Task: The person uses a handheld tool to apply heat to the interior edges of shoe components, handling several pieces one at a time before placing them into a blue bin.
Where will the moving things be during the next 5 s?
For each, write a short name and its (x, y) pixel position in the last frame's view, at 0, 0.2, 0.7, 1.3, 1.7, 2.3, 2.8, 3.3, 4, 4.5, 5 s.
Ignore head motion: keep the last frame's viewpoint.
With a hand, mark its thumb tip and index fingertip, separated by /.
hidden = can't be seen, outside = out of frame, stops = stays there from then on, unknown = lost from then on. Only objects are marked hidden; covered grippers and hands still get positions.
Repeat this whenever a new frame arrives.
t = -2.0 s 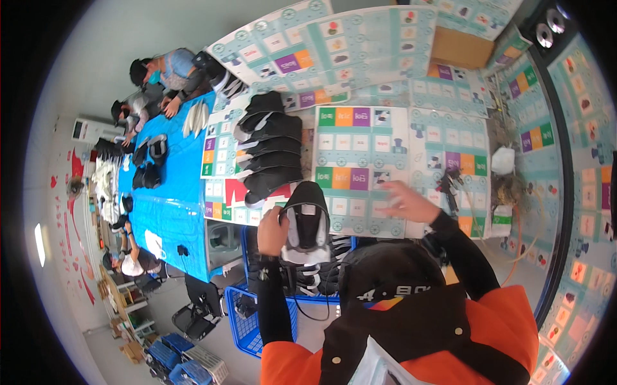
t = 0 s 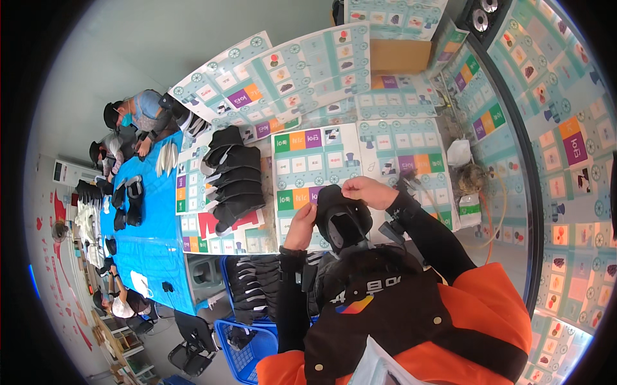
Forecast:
handheld tool with hose: (405, 188) (405, 188) (405, 188) (395, 185) (375, 196) (375, 192) (370, 199) (374, 201) (382, 191) (414, 187) (410, 175)
black and grey shoe upper: (342, 218) (337, 218) (334, 200) (352, 185) (352, 185) (352, 185) (351, 185) (352, 187) (355, 184) (315, 201) (142, 190)
left hand: (315, 205)/(319, 208) (317, 200)/(324, 199) (309, 197)/(301, 194) (351, 178)/(346, 176) (351, 175)/(345, 175) (350, 177)/(343, 176) (348, 179)/(340, 180) (350, 180)/(342, 180) (354, 176)/(345, 176) (291, 204)/(288, 200) (248, 212)/(236, 200)
right hand: (342, 198)/(343, 198) (338, 218)/(325, 196) (373, 197)/(374, 182) (395, 192)/(392, 189) (378, 205)/(379, 202) (375, 196)/(376, 197) (374, 205)/(374, 205) (380, 206)/(378, 208) (386, 198)/(384, 197) (413, 195)/(414, 188) (394, 188)/(391, 182)

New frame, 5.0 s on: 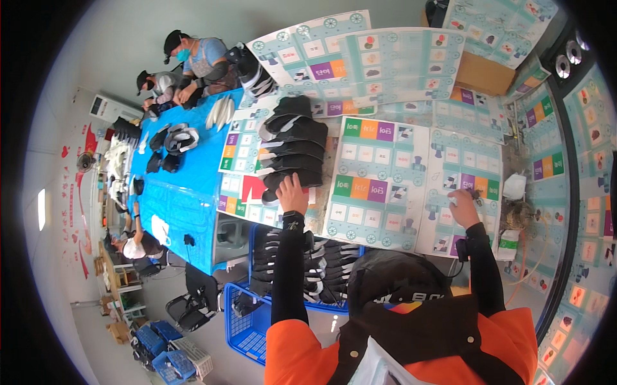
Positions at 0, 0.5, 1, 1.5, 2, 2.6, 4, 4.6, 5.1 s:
handheld tool with hose: (471, 195) (470, 207) (470, 207) (470, 207) (470, 207) (465, 203) (433, 209) (428, 215) (429, 217)
black and grey shoe upper: (290, 180) (356, 208) (391, 209) (405, 217) (425, 202) (419, 190) (426, 195) stops
left hand: (303, 189)/(293, 174) (331, 221)/(326, 211) (364, 220)/(360, 210) (371, 199)/(378, 200) (385, 203)/(378, 180) (406, 191)/(404, 183) (413, 194)/(400, 191) stops
right hand: (453, 204)/(452, 197) (382, 222)/(378, 199) (402, 206)/(405, 203) (418, 197)/(417, 199) (436, 184)/(433, 165) (456, 213)/(466, 201) (426, 216)/(425, 213) (424, 222)/(423, 220) (427, 225)/(426, 226)

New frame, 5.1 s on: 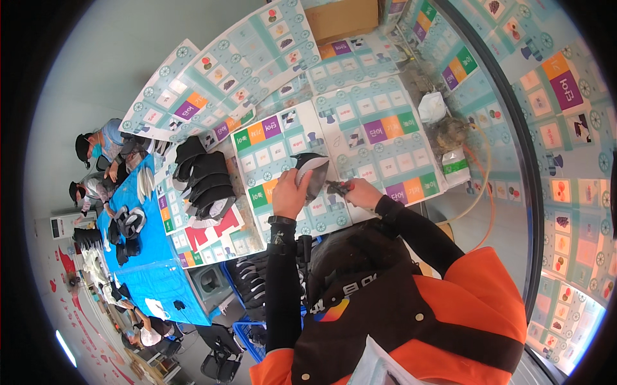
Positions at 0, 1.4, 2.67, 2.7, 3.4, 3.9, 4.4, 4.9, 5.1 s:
handheld tool with hose: (339, 188) (389, 153) (390, 158) (390, 158) (390, 158) (390, 158) (390, 158) (392, 149) (355, 170)
black and grey shoe upper: (311, 174) (193, 224) (145, 258) stops
black and grey shoe upper: (212, 199) hidden (293, 214) (293, 214) (307, 198) (311, 200) (302, 179) (313, 171) (313, 172)
left hand: (310, 174)/(298, 176) (204, 231)/(177, 221) (269, 228)/(260, 219) (269, 228)/(261, 219) (282, 206)/(283, 203) (276, 189)/(285, 180) (286, 184)/(280, 182) (307, 169)/(297, 169) (304, 171)/(297, 167)
right hand: (346, 194)/(347, 196) (391, 165)/(393, 153) (291, 199)/(290, 196) (292, 198)/(292, 196) (305, 185)/(307, 184) (301, 194)/(278, 180) (359, 170)/(361, 149) (389, 156)/(397, 150) (360, 180)/(355, 177)

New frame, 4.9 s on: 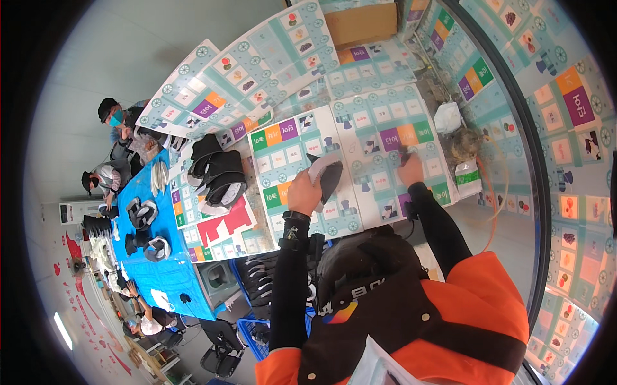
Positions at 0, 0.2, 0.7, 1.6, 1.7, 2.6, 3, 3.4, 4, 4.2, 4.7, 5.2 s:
handheld tool with hose: (404, 158) (367, 178) (354, 186) (345, 185) (342, 193) (353, 187) (353, 186) (387, 168) (388, 155) (402, 167) stops
black and grey shoe upper: (326, 177) (326, 178) (328, 175) (324, 179) (322, 180) (329, 174) (327, 174) (264, 201) (148, 225) stops
black and grey shoe upper: (225, 189) (225, 189) (225, 189) (225, 189) (225, 189) (225, 189) (225, 189) (223, 192) (220, 196) (242, 197) (308, 229) (303, 227)
left hand: (320, 175)/(310, 174) (317, 177)/(310, 172) (322, 172)/(314, 171) (314, 181)/(305, 177) (312, 182)/(303, 178) (321, 173)/(314, 171) (316, 175)/(309, 171) (232, 231)/(231, 231) (214, 198)/(211, 199) (234, 195)/(230, 195) (294, 227)/(285, 219) (278, 221)/(283, 223)
right hand: (400, 164)/(408, 158) (371, 188)/(366, 185) (357, 192)/(358, 192) (349, 194)/(350, 195) (349, 199)/(352, 200) (359, 191)/(358, 190) (358, 192)/(359, 190) (387, 178)/(387, 173) (379, 176)/(375, 169) (355, 190)/(353, 184) (312, 204)/(314, 200) (303, 204)/(305, 205)

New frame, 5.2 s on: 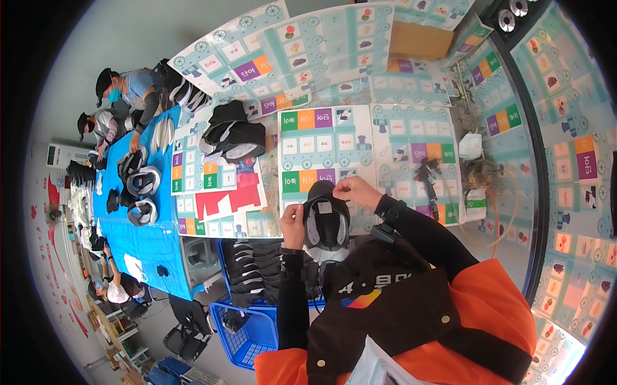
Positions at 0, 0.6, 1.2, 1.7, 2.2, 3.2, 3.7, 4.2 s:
handheld tool with hose: (426, 180) (426, 180) (426, 172) (388, 187) (388, 185) (378, 197) (387, 187) (381, 193)
black and grey shoe upper: (326, 218) (335, 194) (367, 170) (366, 171) (364, 171) (361, 173) stops
left hand: (301, 206)/(304, 209) (300, 219)/(292, 201) (355, 170)/(347, 167) (356, 165)/(347, 166) (354, 168)/(347, 167) (349, 173)/(342, 170) (352, 173)/(346, 168) (348, 174)/(340, 171)
right hand: (334, 193)/(335, 195) (362, 166)/(355, 153) (423, 185)/(431, 171) (389, 197)/(386, 196) (389, 196)/(387, 192) (381, 202)/(380, 201) (389, 195)/(387, 193) (387, 200)/(385, 199)

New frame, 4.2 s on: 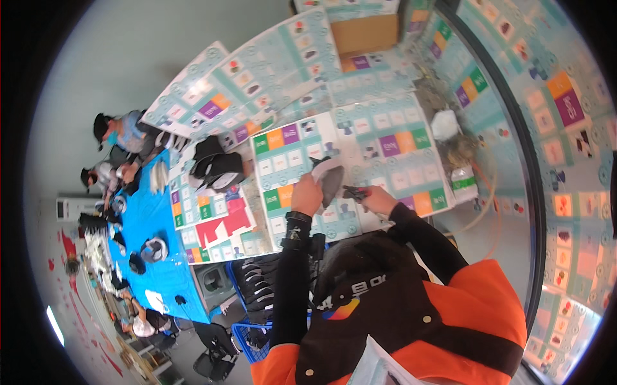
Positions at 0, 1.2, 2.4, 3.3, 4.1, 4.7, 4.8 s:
handheld tool with hose: (355, 193) (408, 166) (408, 166) (401, 159) (367, 179) stops
black and grey shoe upper: (329, 180) hidden (151, 191) stops
black and grey shoe upper: (224, 170) (228, 166) (324, 218) (323, 176) (344, 169) stops
left hand: (318, 182)/(311, 180) (226, 169)/(221, 161) (296, 200)/(307, 198) (308, 181)/(306, 169) (342, 166)/(338, 159) (337, 168)/(333, 162) (337, 169)/(332, 162)
right hand: (364, 199)/(363, 199) (384, 192)/(384, 185) (326, 191)/(326, 183) (398, 175)/(403, 162) (372, 190)/(372, 183) (368, 189)/(369, 184) (369, 183)/(367, 185)

